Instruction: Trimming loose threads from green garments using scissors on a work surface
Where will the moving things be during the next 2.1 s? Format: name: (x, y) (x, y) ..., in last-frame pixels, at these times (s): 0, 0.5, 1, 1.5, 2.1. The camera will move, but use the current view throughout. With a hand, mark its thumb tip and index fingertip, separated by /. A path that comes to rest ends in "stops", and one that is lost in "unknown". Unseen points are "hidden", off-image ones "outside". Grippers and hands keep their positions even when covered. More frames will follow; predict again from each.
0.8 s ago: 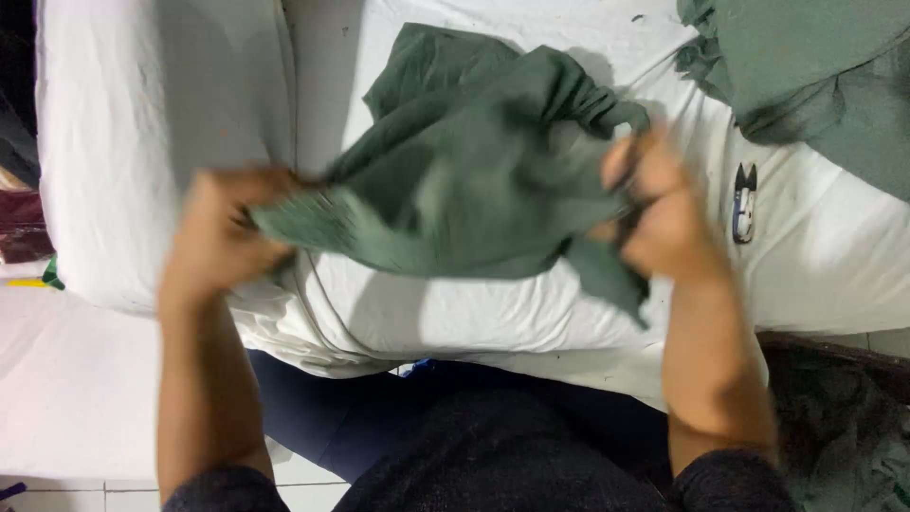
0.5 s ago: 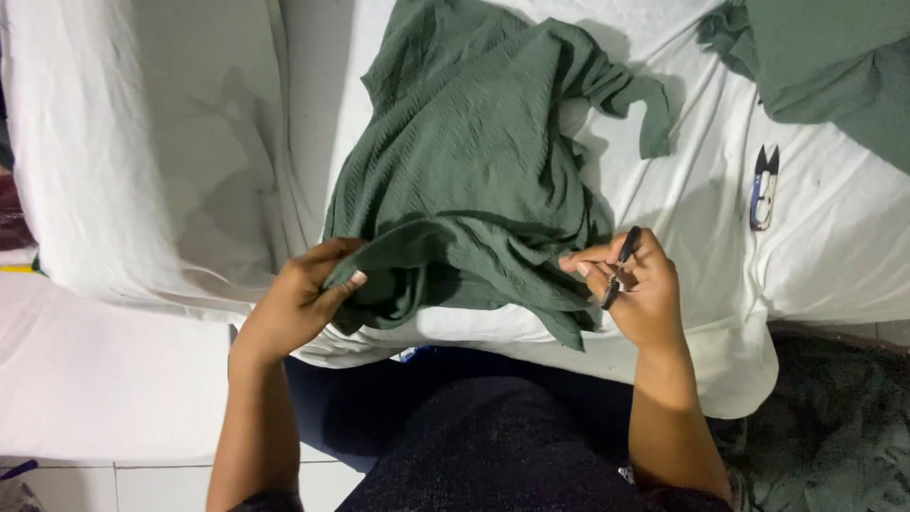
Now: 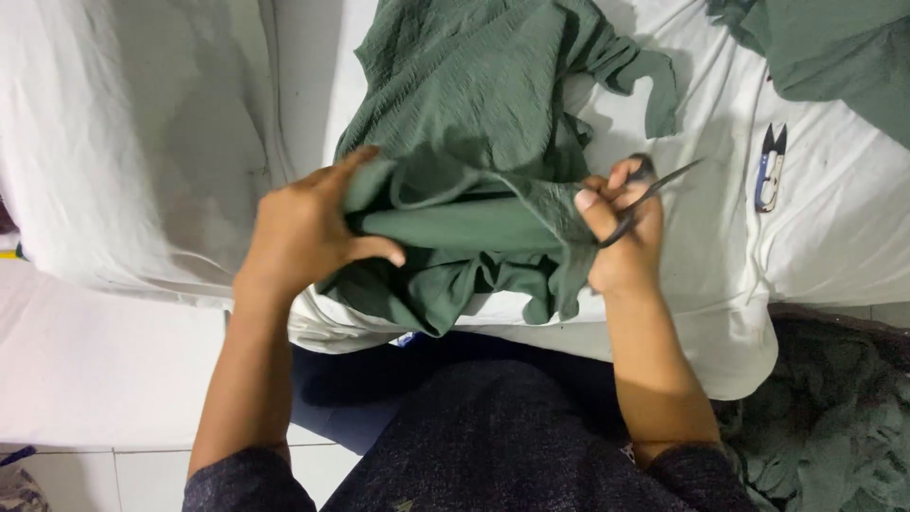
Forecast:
green garment: (469, 171) (477, 170) (475, 170) (479, 217) (443, 129)
black-handled scissors: (643, 196) (536, 173) (530, 210) (636, 216) (579, 126)
left hand: (405, 264)/(378, 157) (413, 222)/(432, 156) (407, 204)/(405, 208) (417, 237)/(421, 201) (381, 119)/(374, 86)
right hand: (580, 191)/(611, 186) (535, 176)/(559, 156) (497, 224)/(553, 189) (589, 217)/(629, 170) (554, 120)/(596, 92)

